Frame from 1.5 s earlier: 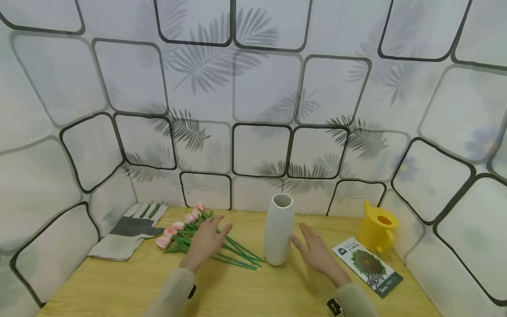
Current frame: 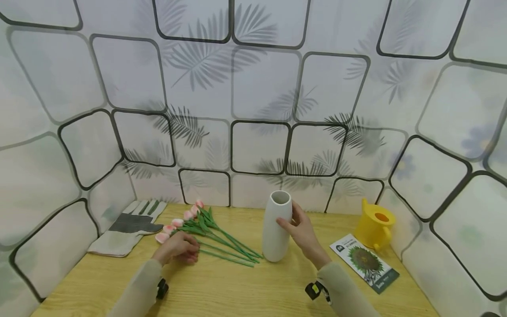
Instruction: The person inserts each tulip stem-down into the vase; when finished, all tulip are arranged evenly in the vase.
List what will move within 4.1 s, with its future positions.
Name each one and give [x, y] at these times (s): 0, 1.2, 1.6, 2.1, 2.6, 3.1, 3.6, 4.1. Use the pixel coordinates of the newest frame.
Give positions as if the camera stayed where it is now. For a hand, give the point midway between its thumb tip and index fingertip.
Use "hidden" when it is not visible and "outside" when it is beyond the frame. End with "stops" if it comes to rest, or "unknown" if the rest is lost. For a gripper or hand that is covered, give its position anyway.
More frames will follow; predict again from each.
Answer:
pale pink tulip: [203, 250] [206, 210] [209, 201] [209, 188] [212, 173] [223, 164] [239, 163] [251, 162]
left hand: [199, 247] [203, 200] [206, 190] [207, 179] [207, 165] [220, 155] [236, 156] [252, 159]

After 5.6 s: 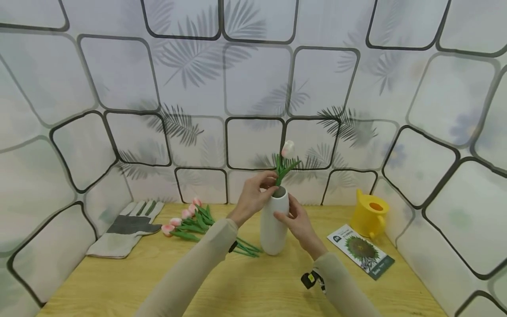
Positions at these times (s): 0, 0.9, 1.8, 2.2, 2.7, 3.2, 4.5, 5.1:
pink tulip: [198, 240] [198, 240] [198, 240] [198, 240] [198, 240] [210, 242] [210, 223] [209, 207]
left hand: [279, 182] [276, 186] [238, 205] [226, 210] [214, 219] [204, 233] [202, 218] [201, 198]

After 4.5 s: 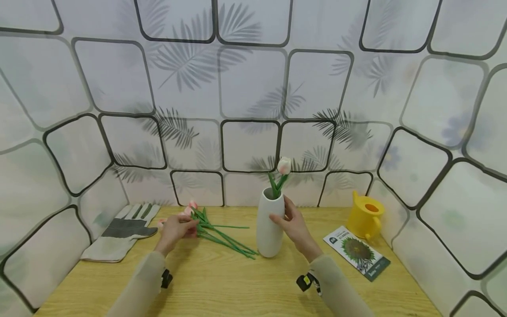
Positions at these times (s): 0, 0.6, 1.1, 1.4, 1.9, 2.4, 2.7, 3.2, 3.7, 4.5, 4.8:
pink tulip: [202, 226] [199, 209] [199, 194] [202, 187] [205, 173] [207, 166] [209, 162] [214, 157] [231, 155] [258, 167] [266, 171]
left hand: [198, 220] [197, 201] [200, 188] [205, 182] [208, 170] [208, 158] [208, 154] [214, 150] [230, 150] [259, 167] [266, 174]

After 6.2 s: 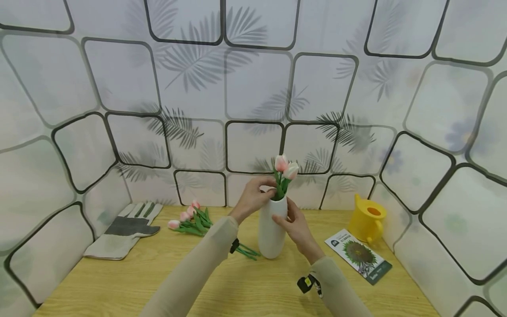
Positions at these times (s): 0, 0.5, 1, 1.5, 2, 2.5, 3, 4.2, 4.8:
pink and white tulip: [200, 228] [200, 228] [200, 228] [200, 228] [200, 228] [200, 228] [214, 236] [215, 227] [210, 211]
left hand: [278, 188] [274, 184] [259, 186] [235, 201] [217, 214] [210, 227] [210, 230] [211, 216] [209, 203]

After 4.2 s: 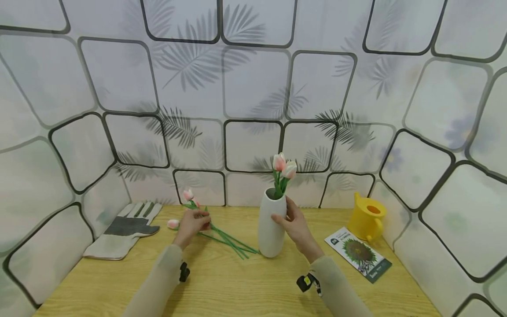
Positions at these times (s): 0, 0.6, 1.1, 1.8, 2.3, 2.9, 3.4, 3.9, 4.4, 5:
pink and white tulip: [212, 226] [207, 210] [208, 196] [208, 176] [215, 165] [231, 155] [242, 159] [257, 167] [270, 173] [273, 175]
left hand: [210, 216] [208, 203] [207, 188] [207, 167] [214, 156] [230, 149] [247, 155] [263, 167] [271, 180] [273, 183]

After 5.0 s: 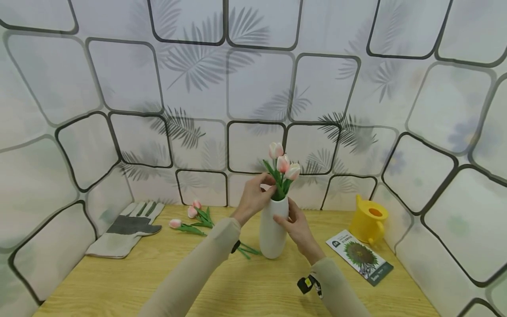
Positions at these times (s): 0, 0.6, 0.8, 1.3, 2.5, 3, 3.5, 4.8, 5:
left hand: [275, 184] [276, 185] [277, 186] [276, 184] [258, 192] [241, 203] [229, 212] [216, 227] [216, 226]

